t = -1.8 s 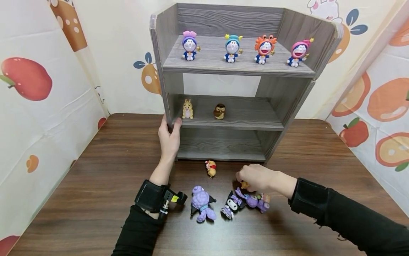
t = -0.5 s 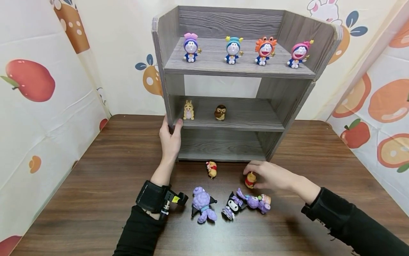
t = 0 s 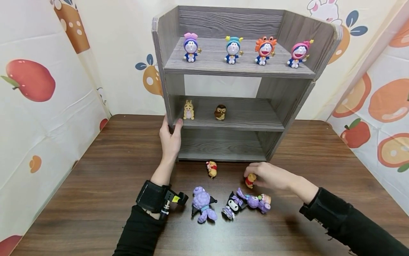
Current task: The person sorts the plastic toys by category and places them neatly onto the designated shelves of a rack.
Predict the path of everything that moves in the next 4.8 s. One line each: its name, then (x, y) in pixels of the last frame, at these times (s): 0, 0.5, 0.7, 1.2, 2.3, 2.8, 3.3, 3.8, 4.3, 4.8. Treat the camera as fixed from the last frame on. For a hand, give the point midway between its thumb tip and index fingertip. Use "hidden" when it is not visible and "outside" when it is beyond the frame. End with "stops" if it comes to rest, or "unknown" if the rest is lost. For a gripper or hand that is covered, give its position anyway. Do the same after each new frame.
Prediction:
Winnie the Pooh figure in red shirt: (251, 180) (252, 173) (255, 164) (261, 134) (250, 112) stops
right hand: (250, 182) (252, 173) (255, 164) (260, 132) (250, 108) (250, 107) (259, 109) (235, 146) (218, 162) (211, 168)

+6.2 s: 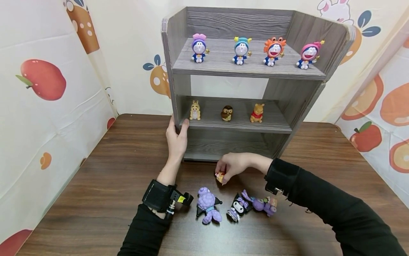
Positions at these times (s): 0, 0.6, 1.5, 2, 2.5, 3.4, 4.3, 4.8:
Winnie the Pooh figure with pink Piglet: (220, 177) (221, 174) (221, 174) (222, 176) (223, 176) (237, 170) (281, 127) (281, 115)
right hand: (219, 179) (219, 168) (221, 174) (221, 178) (221, 175) (236, 169) (280, 125) (283, 109)

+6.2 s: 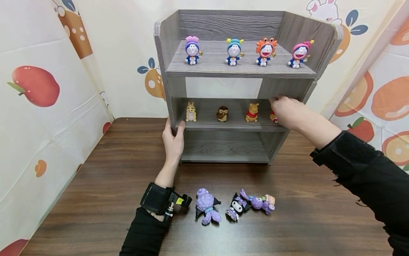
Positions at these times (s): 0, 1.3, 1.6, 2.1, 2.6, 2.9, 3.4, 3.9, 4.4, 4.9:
purple rabbit figure with cake: (259, 203) (259, 203) (259, 203) (260, 203) (259, 202) (252, 188) (247, 179) (250, 181) stops
right hand: (277, 106) (256, 180) (253, 196) (254, 203) (257, 203) (250, 190) (246, 179) (247, 182) (248, 185) (250, 181)

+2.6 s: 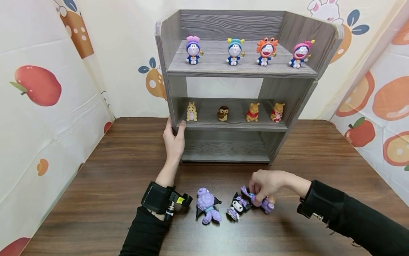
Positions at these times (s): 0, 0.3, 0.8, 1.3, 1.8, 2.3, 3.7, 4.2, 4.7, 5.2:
purple rabbit figure with cake: (259, 201) (253, 188) (248, 178) (250, 181) (250, 183) (252, 181) (252, 176) (255, 156) (257, 149) (259, 147)
right hand: (257, 203) (250, 189) (247, 179) (248, 182) (249, 185) (250, 180) (251, 175) (255, 154) (258, 147) (259, 143)

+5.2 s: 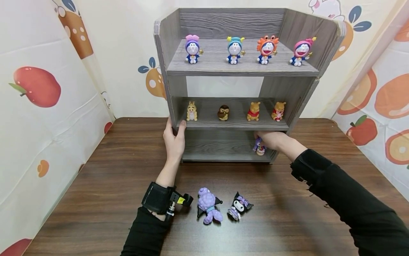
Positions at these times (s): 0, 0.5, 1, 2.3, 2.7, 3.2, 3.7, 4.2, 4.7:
black-hooded Kuromi figure in purple dress: (239, 206) (239, 206) (239, 206) (238, 207) (237, 207) (237, 202) (243, 179) (245, 156) (241, 146)
right hand: (260, 143) (259, 140) (256, 144) (241, 200) (240, 205) (241, 202) (244, 176) (245, 154) (241, 144)

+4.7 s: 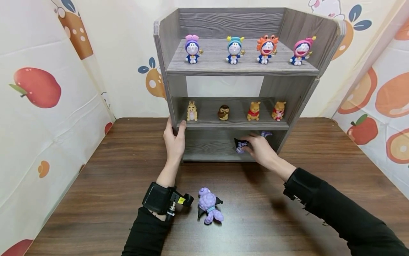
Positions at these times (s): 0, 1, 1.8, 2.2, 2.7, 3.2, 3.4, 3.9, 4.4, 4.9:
Kuromi figure in lavender bunny costume: (209, 205) (209, 205) (209, 205) (209, 205) (209, 205) (211, 204) (213, 202) (215, 188) (216, 184) (216, 184)
right hand: (241, 144) (241, 143) (233, 159) (222, 190) (220, 205) (222, 204) (223, 202) (227, 187) (227, 182) (218, 184)

